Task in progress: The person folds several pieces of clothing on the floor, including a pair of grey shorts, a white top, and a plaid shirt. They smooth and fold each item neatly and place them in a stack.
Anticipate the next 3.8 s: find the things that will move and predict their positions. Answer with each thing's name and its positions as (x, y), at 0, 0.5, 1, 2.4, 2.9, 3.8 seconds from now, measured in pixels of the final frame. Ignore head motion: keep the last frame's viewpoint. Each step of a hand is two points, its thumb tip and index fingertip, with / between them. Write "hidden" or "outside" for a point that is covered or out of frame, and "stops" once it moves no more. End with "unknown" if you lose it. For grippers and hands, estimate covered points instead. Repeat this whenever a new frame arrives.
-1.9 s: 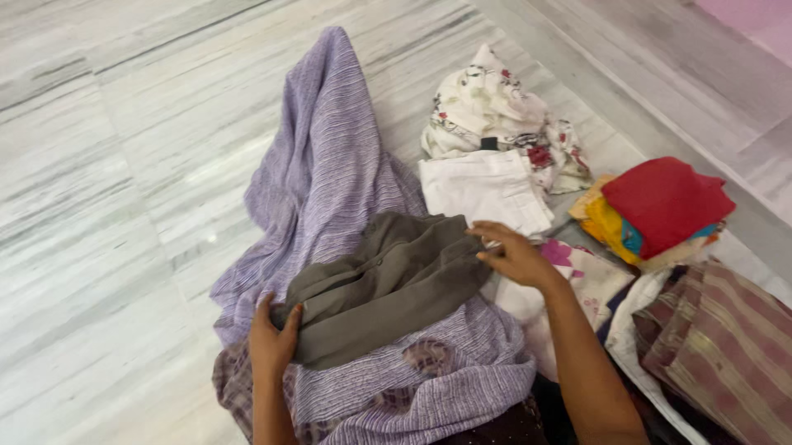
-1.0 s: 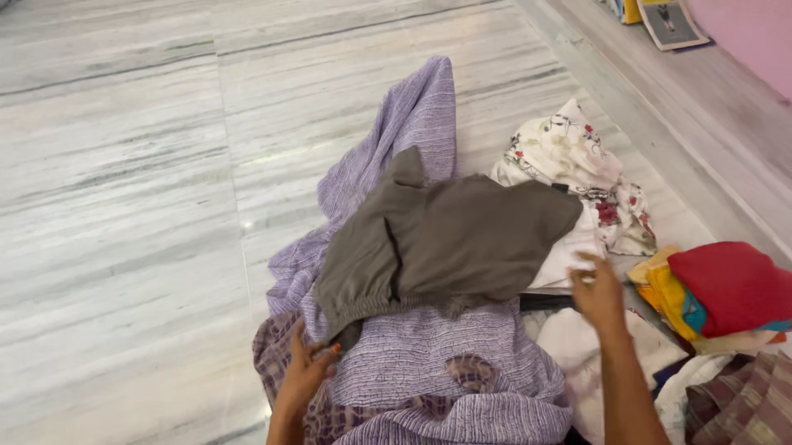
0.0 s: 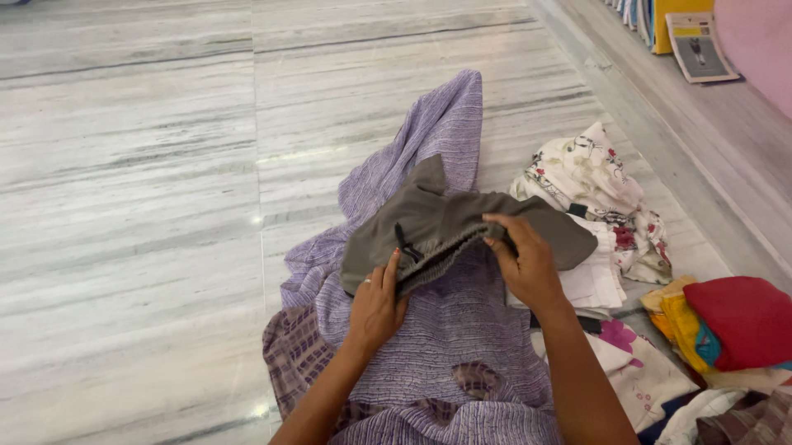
grey shorts: (448, 226) (455, 214) (439, 220) (456, 258) (451, 243) (474, 229)
left hand: (407, 295)/(392, 252) (399, 261)/(388, 197) (429, 293)/(432, 246) (400, 339)/(385, 286) (429, 333)/(477, 317) (451, 233)/(427, 209)
right hand: (488, 238)/(490, 218) (510, 209)/(516, 192) (517, 196)/(498, 187) (525, 277)/(529, 261) (530, 251)/(535, 212) (457, 263)/(473, 243)

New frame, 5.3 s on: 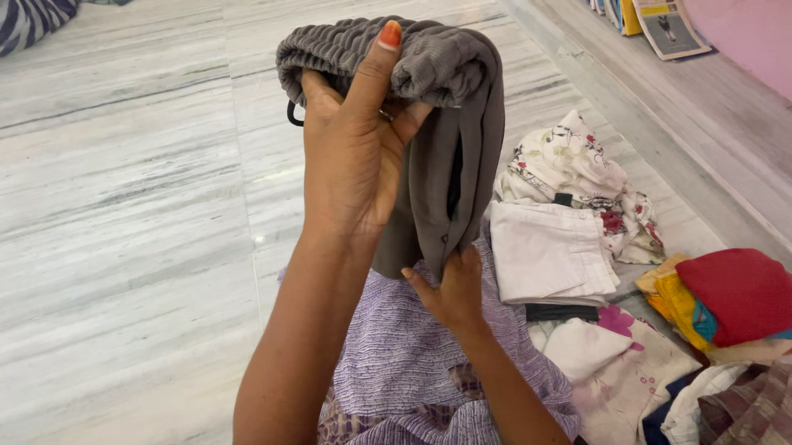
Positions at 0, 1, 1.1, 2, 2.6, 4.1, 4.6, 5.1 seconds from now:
grey shorts: (439, 148) (463, 199) (445, 246) (412, 274) (413, 290) (413, 310) (397, 307) (396, 304)
left hand: (390, 47)/(341, 35) (333, 201)/(328, 183) (337, 257)/(327, 235) (308, 306)/(310, 287) (311, 314)/(327, 312) (320, 350)/(321, 336) (307, 341)/(304, 327) (303, 333)/(301, 318)
right hand: (410, 271)/(442, 239) (610, 241)/(605, 223) (563, 281)/(555, 268) (402, 320)/(395, 291) (436, 240)/(431, 228) (483, 316)/(475, 295) (462, 330)/(448, 304) (393, 330)/(392, 305)

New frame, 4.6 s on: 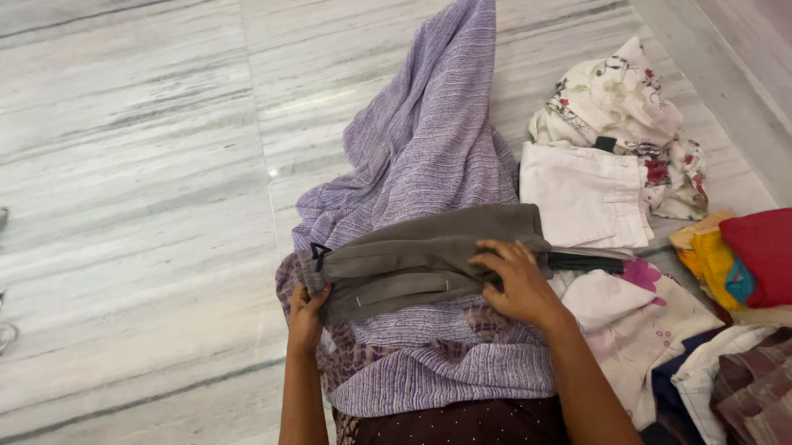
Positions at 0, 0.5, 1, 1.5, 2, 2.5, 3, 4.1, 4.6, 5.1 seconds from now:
grey shorts: (418, 262) (418, 259) (483, 249) (486, 262) (486, 252) (487, 248) (434, 241) (495, 258) (499, 258) (487, 261)
left hand: (326, 289)/(322, 275) (322, 282)/(320, 267) (415, 260)/(415, 221) (466, 325)/(458, 263) (482, 319)/(492, 242) (444, 262)/(449, 249) (369, 264)/(386, 241) (526, 296)/(500, 228) (522, 285)/(502, 229) (460, 232)/(455, 221)
right hand: (485, 290)/(473, 263) (414, 286)/(414, 261) (413, 335)/(423, 285) (440, 359)/(440, 333) (537, 247)/(534, 228) (523, 229)/(540, 222) (456, 265)/(465, 234) (454, 320)/(450, 296) (514, 397)/(506, 384) (522, 268)/(552, 253)

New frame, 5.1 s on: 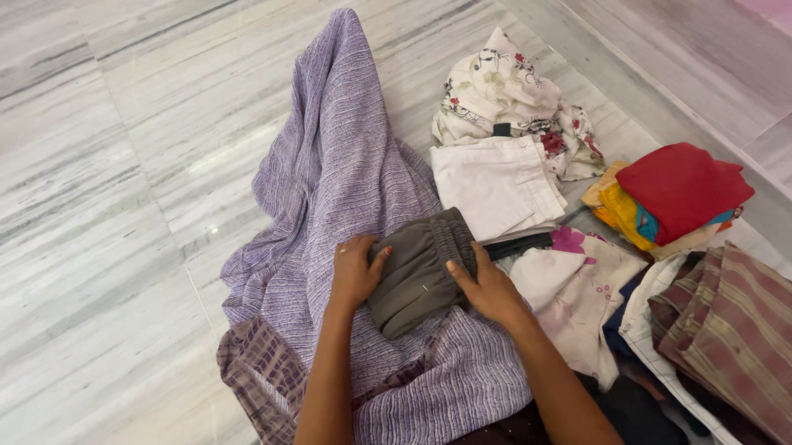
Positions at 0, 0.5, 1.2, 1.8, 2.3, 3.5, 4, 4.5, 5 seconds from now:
grey shorts: (418, 269) (428, 253) (421, 256) (422, 265) (420, 266) (430, 252) (423, 255) stops
left hand: (384, 249)/(377, 240) (379, 234)/(375, 239) (369, 235)/(363, 238) (356, 233)/(350, 230) (436, 299)/(397, 249) (383, 231)/(378, 232) (358, 231)/(360, 228) (381, 259)/(398, 258) (407, 266)/(396, 250)
right hand: (452, 267)/(477, 242) (463, 241)/(477, 205) (407, 308)/(401, 296) (430, 335)/(424, 316) (448, 256)/(467, 228) (408, 262)/(407, 231) (418, 258)/(412, 231) (420, 259)/(414, 231) (414, 261)/(411, 229)

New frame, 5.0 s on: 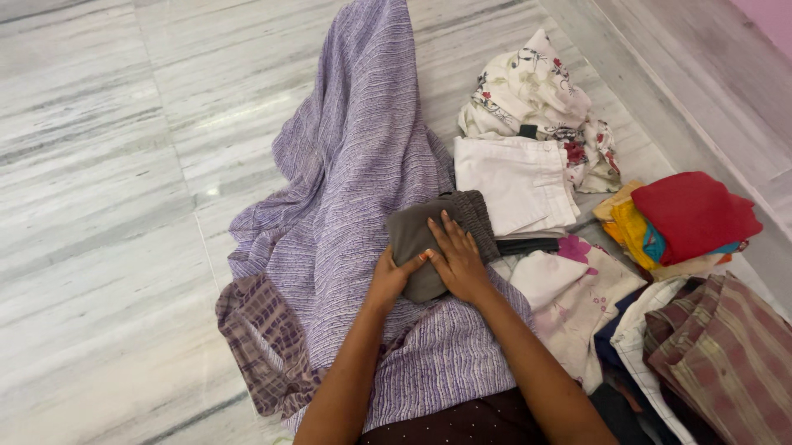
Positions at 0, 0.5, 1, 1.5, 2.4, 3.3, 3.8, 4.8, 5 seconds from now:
grey shorts: (439, 242) (392, 248) (394, 251) (388, 261) (394, 259) (400, 256) (451, 207) (508, 196) (514, 193)
left hand: (424, 255)/(413, 238) (373, 260)/(366, 246) (351, 263)/(355, 253) (347, 267)/(353, 262) (366, 261)/(384, 258) (348, 263)/(363, 259) (350, 246)/(380, 238) (371, 247)/(387, 238) (371, 245)/(387, 235)
right hand: (430, 252)/(432, 220) (406, 266)/(407, 226) (391, 275)/(388, 247) (415, 245)/(418, 207) (411, 239)/(420, 203) (483, 215)/(457, 222) (491, 208)/(500, 175) (543, 187)/(580, 163) (499, 203)/(516, 179)

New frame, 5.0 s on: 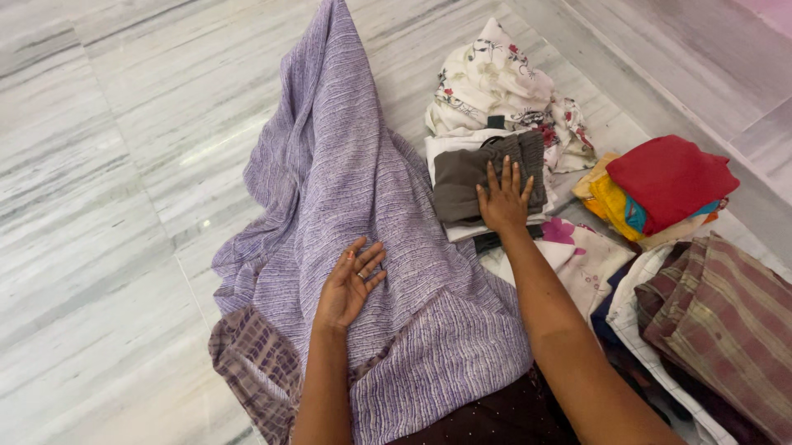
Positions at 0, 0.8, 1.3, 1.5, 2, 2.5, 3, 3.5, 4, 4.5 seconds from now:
white top: (553, 256) (553, 256) (553, 256) (544, 250) (574, 230) (403, 249) (360, 277) (353, 220) (387, 210) (407, 158)
left hand: (348, 254)/(365, 240) (359, 256)/(373, 243) (358, 253)/(372, 243) (354, 254)/(369, 244) (362, 254)/(375, 242) (322, 255)/(355, 238) (317, 251)/(343, 234) (295, 234)/(286, 222) (311, 245)/(305, 222) (247, 232)/(254, 234)
right hand: (475, 188)/(487, 161) (448, 204)/(456, 177) (520, 264)/(543, 241) (509, 268)/(539, 245) (571, 244)/(588, 229) (451, 295)/(453, 233) (411, 251)/(415, 242) (382, 225)/(380, 205) (437, 187)/(455, 166) (487, 143)/(496, 132)

